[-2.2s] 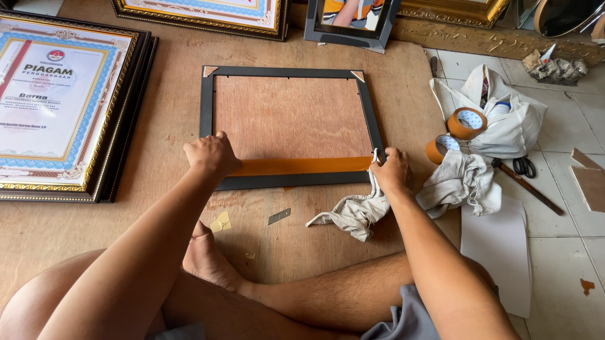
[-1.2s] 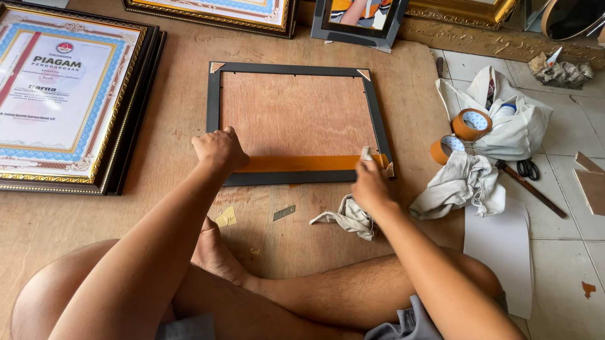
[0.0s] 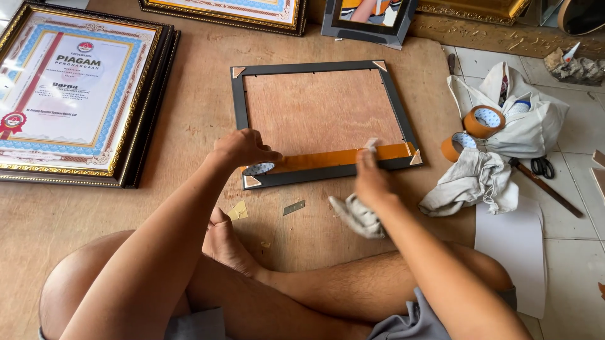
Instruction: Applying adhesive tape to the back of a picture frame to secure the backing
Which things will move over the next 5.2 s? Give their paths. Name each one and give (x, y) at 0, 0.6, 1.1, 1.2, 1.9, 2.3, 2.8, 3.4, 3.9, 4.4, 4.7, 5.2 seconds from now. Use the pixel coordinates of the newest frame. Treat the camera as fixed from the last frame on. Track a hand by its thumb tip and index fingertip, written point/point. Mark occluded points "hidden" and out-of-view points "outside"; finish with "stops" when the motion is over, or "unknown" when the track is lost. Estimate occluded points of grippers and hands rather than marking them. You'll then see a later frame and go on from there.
brown packing tape roll: (257, 167) (258, 167) (255, 165) (255, 166) (262, 159) (205, 171) (210, 170) (212, 171) (215, 171) (213, 169) (211, 163) (215, 163)
small off-white rag: (360, 213) (345, 207) (323, 218) (332, 216) (326, 216) (328, 217) (328, 218) (326, 216) (322, 217) (317, 214) (314, 215) (302, 212)
left hand: (283, 160)/(260, 153) (282, 161)/(261, 157) (277, 158)/(259, 155) (276, 159)/(259, 156) (289, 148)/(269, 151) (223, 161)/(216, 157) (232, 165)/(231, 149) (227, 166)/(236, 151) (226, 167)/(238, 154) (227, 162)/(235, 153) (230, 156)/(235, 147) (239, 152)/(241, 144)
right hand: (364, 185)/(359, 154) (369, 183)/(366, 153) (324, 189)/(309, 167) (340, 181)/(330, 164) (327, 183)/(319, 155) (328, 186)/(321, 155) (328, 189)/(322, 155) (326, 189)/(320, 155) (320, 188)/(305, 160) (287, 182)/(260, 168) (284, 180)/(259, 170) (275, 174)/(252, 163)

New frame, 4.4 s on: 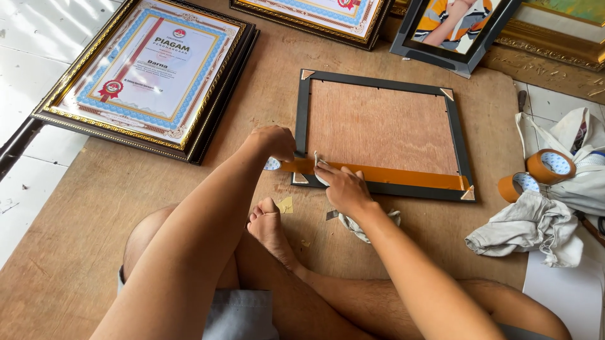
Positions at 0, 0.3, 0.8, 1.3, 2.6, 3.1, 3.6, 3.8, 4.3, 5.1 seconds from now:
small off-white rag: (361, 225) (358, 225) (346, 221) (344, 221) (338, 218) (349, 220) (354, 218) (339, 219) (353, 219) (367, 224)
left hand: (287, 158)/(294, 152) (293, 153)/(296, 146) (302, 151)/(304, 144) (299, 154)/(298, 145) (286, 156)/(294, 150) (285, 160)/(287, 154) (286, 154)/(287, 150) (285, 155)/(286, 151) (285, 155)/(285, 150) (289, 157)/(290, 151)
right hand: (337, 188)/(313, 170) (335, 186)/(312, 171) (326, 179)/(306, 164) (324, 179)/(306, 167) (314, 176)/(295, 158) (306, 187)/(290, 172) (304, 185)/(293, 170) (306, 176)/(295, 157) (380, 187)/(375, 169) (316, 181)/(307, 160)

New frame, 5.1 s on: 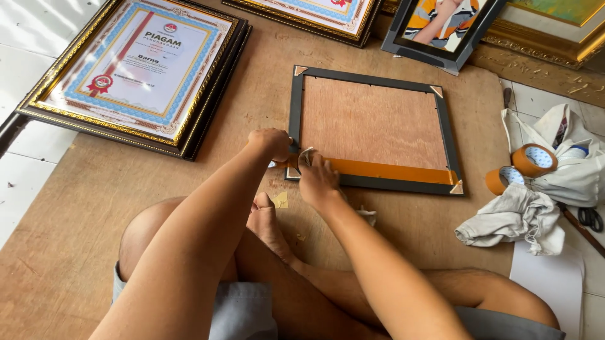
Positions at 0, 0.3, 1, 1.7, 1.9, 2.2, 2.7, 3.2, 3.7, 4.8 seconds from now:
brown packing tape roll: (272, 162) (274, 161) (266, 163) (268, 163) (267, 163) (268, 164) (276, 166) (281, 166) (256, 148) (251, 145)
small off-white rag: (362, 216) (345, 225) (410, 218) (404, 215) (380, 204) (354, 197) (378, 207) (369, 189) stops
small metal cutter blade: hidden hidden (330, 211) (330, 211) (330, 211) (330, 211) (330, 211) (332, 213) (318, 185) hidden
right hand: (311, 175)/(302, 155) (338, 179)/(334, 163) (439, 197)/(453, 174) (378, 196)/(367, 171) (330, 186)/(309, 164) (303, 179)/(282, 162) (346, 174)/(338, 175) (335, 213)/(330, 205) (315, 180)/(321, 183) (293, 163)/(295, 161)

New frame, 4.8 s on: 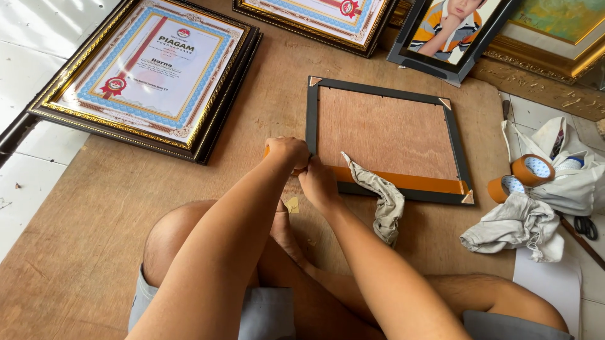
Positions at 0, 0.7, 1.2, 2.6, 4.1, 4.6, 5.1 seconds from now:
brown packing tape roll: (269, 150) (299, 164) (344, 150) (356, 207) stops
small off-white rag: (383, 199) (383, 199) (392, 221) (399, 242) stops
cream masking tape roll: hidden hidden hidden (254, 206) (391, 183) (387, 179) (385, 179)
left hand: (296, 163)/(295, 155) (305, 159)/(309, 148) (345, 160)/(346, 147) (253, 205)/(240, 194) (415, 154)/(402, 172) (398, 193)/(385, 187) (388, 196)/(378, 188)
right hand: (308, 169)/(310, 167) (347, 180)/(349, 182) (369, 176)/(373, 174) (263, 214)/(247, 182) (376, 208)/(399, 150) (385, 190)/(393, 164) (391, 193)/(397, 170)

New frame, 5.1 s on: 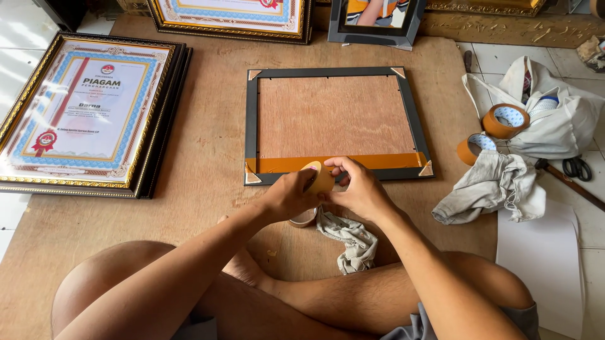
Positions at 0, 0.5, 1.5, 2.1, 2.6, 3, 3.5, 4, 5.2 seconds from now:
cream masking tape roll: (318, 179) (315, 179) (218, 185) (217, 179) (222, 178) stops
left hand: (321, 198)/(312, 190) (314, 197)/(313, 184) (246, 176)/(229, 167) (243, 172)/(231, 166) (253, 174)/(244, 161) (249, 172)/(243, 162) stops
right hand: (322, 195)/(327, 167) (320, 188)/(326, 166) (430, 156)/(435, 158) (431, 166)/(438, 161) (431, 164)/(433, 165) (429, 165)/(430, 166) (431, 165)/(431, 166) (431, 165)/(433, 165) (432, 169)/(437, 166)

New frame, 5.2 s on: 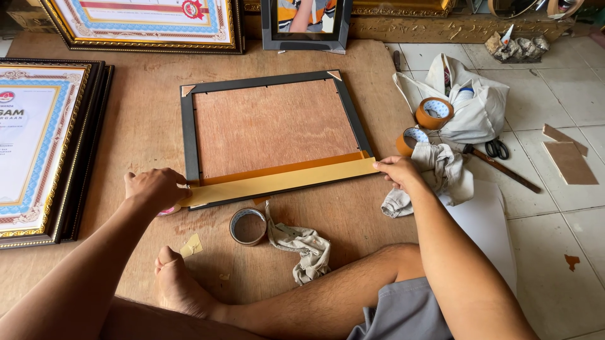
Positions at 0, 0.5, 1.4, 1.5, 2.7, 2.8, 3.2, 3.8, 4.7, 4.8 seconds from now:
small off-white rag: (304, 248) (304, 248) (304, 248) (304, 248) (304, 248) (304, 248) (304, 248) (304, 248) (312, 245) (313, 239)
cream masking tape roll: (166, 205) (168, 204) (148, 196) (148, 196) (148, 192) stops
left hand: (188, 193)/(183, 183) (190, 194)/(185, 183) (193, 193)/(186, 182) (193, 192)/(186, 182) (190, 185)/(181, 187) (191, 186)/(181, 187) (193, 187)/(181, 191) (188, 184)/(183, 190) stops
right hand: (377, 165)/(382, 162) (375, 159)/(378, 167) (381, 169)/(378, 164) (381, 169)/(378, 163) (382, 167)/(380, 160) (382, 166)/(380, 160) (381, 166)/(380, 159) (374, 165)/(376, 155) (288, 226)/(299, 226) (294, 212)/(310, 212)

